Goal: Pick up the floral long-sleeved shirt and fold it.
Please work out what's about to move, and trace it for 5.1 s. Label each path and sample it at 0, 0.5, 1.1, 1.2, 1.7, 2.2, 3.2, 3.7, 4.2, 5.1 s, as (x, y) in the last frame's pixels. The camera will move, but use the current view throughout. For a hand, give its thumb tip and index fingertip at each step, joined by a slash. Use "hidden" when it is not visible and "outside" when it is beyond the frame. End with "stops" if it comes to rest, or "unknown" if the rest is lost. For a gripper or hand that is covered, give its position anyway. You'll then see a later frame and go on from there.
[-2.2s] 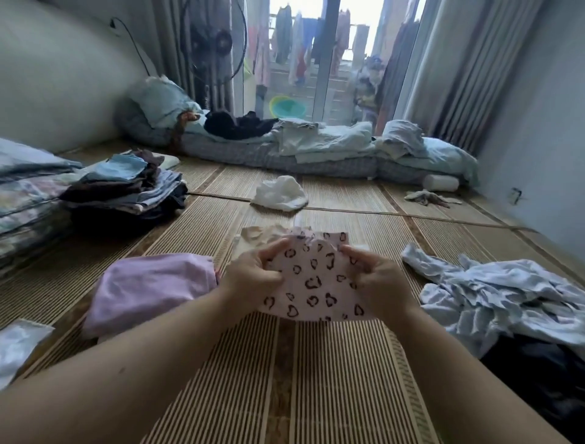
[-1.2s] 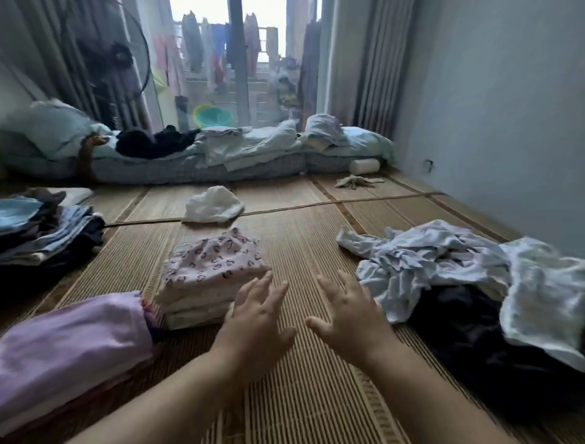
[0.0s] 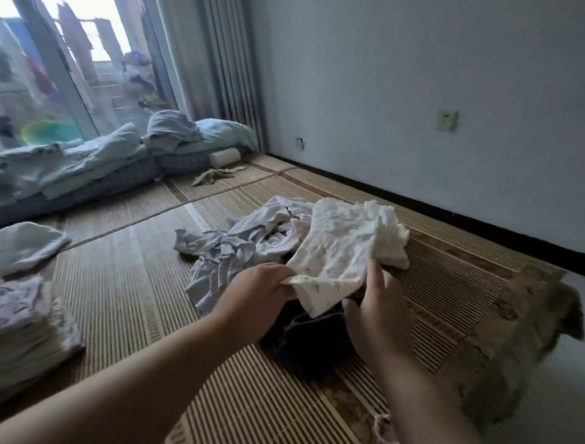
floral long-sleeved shirt: (343, 247) (208, 370) (178, 397) (143, 414) hidden hidden hidden hidden outside outside
left hand: (293, 286)/(302, 286) outside outside/(189, 389) outside/(203, 388) outside unknown
right hand: (339, 289)/(370, 249) (274, 379)/(258, 319) (214, 357)/(223, 369) (169, 360)/(186, 382) (84, 360)/(70, 383) unknown

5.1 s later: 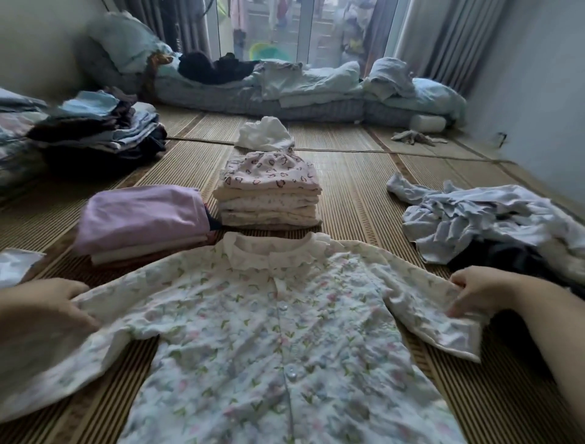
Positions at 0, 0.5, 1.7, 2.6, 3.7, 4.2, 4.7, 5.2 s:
floral long-sleeved shirt: (283, 348) (281, 350) (278, 335) (275, 386) (308, 389) (313, 393) (330, 425) (328, 351)
right hand: (450, 320)/(453, 305) (466, 207)/(464, 209) (315, 269)/(321, 227) (403, 351)/(404, 352) (333, 347)/(305, 294) outside (391, 399)/(361, 387) (377, 300)/(394, 314)

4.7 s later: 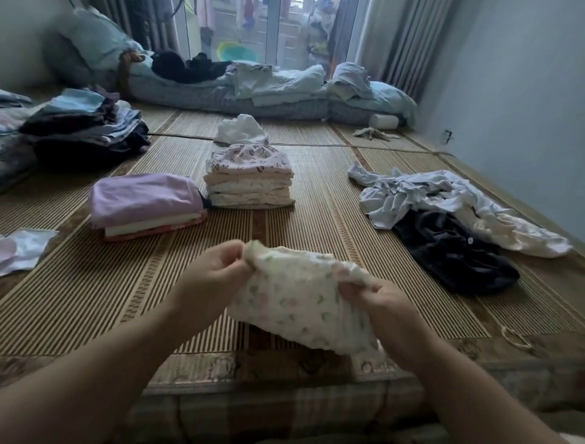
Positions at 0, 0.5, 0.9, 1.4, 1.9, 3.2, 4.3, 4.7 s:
floral long-sleeved shirt: (303, 298) (302, 291) (304, 290) (296, 286) (301, 278) (294, 285) (153, 170) (157, 196)
left hand: (260, 264)/(258, 275) (279, 240)/(266, 264) (272, 280)/(260, 247) (294, 285)/(292, 258) (279, 317)/(303, 274) (272, 275)/(253, 257) (118, 172)/(97, 138) (112, 184)/(105, 176)
right hand: (339, 280)/(323, 283) (336, 247)/(351, 262) (355, 279)/(352, 253) (332, 311)/(328, 273) (324, 319)/(338, 298) (304, 274)/(320, 278) (171, 155)/(163, 132) (168, 177)/(175, 178)

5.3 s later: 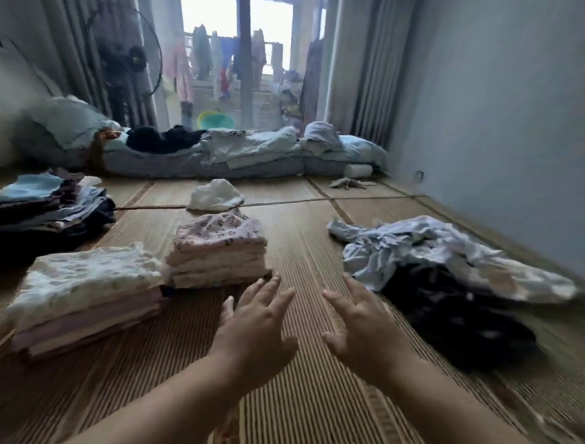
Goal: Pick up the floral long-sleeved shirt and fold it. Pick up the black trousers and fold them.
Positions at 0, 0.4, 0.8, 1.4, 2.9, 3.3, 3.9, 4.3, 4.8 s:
black trousers: (457, 316) (457, 316) (450, 309) (371, 386) (253, 251) (242, 262) (231, 279) (281, 293) (305, 285)
left hand: (298, 332)/(296, 278) (445, 340)/(442, 294) (445, 332)/(443, 329) (317, 423)/(330, 402) unknown
right hand: (317, 330)/(319, 281) (477, 351)/(483, 311) (463, 349)/(466, 315) (390, 353)/(411, 371) unknown

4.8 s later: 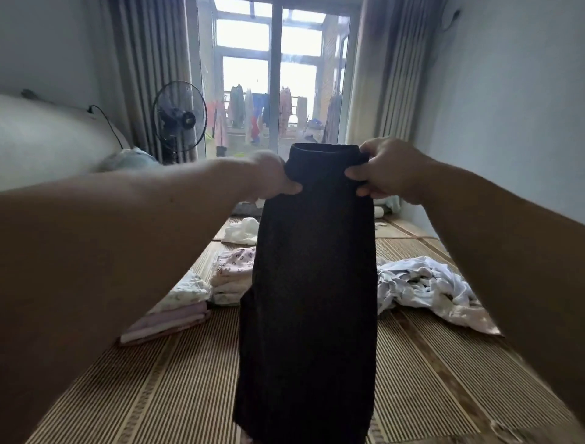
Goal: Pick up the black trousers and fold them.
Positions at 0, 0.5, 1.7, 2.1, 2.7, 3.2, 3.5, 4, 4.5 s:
black trousers: (311, 298) (323, 241) (302, 381) (304, 371) (298, 366) (297, 365) (296, 365) (295, 366) (292, 357)
left hand: (301, 189)/(290, 189) (306, 228)/(296, 230) outside/(298, 403) (269, 405)/(281, 410) (284, 336)/(262, 329) (264, 348)/(256, 334) (263, 347)/(252, 334) (285, 374)/(259, 349) (270, 363)/(246, 328)
right hand: (346, 175)/(347, 168) (350, 229)/(351, 216) outside/(319, 399) (352, 408)/(345, 408) (310, 346)/(329, 321) (314, 375)/(335, 385) (337, 371)/(343, 370) (319, 363)/(337, 351) (300, 357)/(322, 338)

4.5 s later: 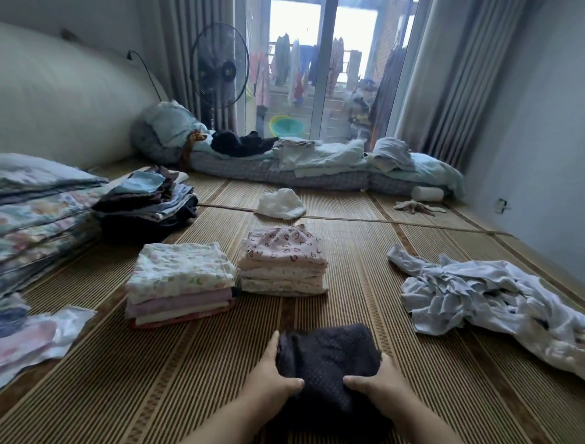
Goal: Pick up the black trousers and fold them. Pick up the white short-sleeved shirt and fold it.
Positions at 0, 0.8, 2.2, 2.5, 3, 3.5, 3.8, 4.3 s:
black trousers: (329, 375) (286, 240) (281, 238) stops
white dotted short-sleeved shirt: (437, 295) (437, 295) (437, 295) (443, 300) (413, 339) (319, 421) (338, 439) (360, 425)
left hand: (303, 386)/(276, 330) (260, 243)/(258, 199) (470, 329)/(484, 289) (449, 297)/(457, 305) (365, 347)/(368, 359) (250, 393)/(261, 391) (371, 383)/(422, 375) (391, 357)/(396, 357)
right hand: (341, 385)/(368, 357) (298, 233)/(307, 217) (494, 386)/(507, 364) (474, 380)/(485, 359) (438, 367)/(433, 330) (378, 401)/(404, 414) outside/(376, 431) (445, 408)/(434, 403)

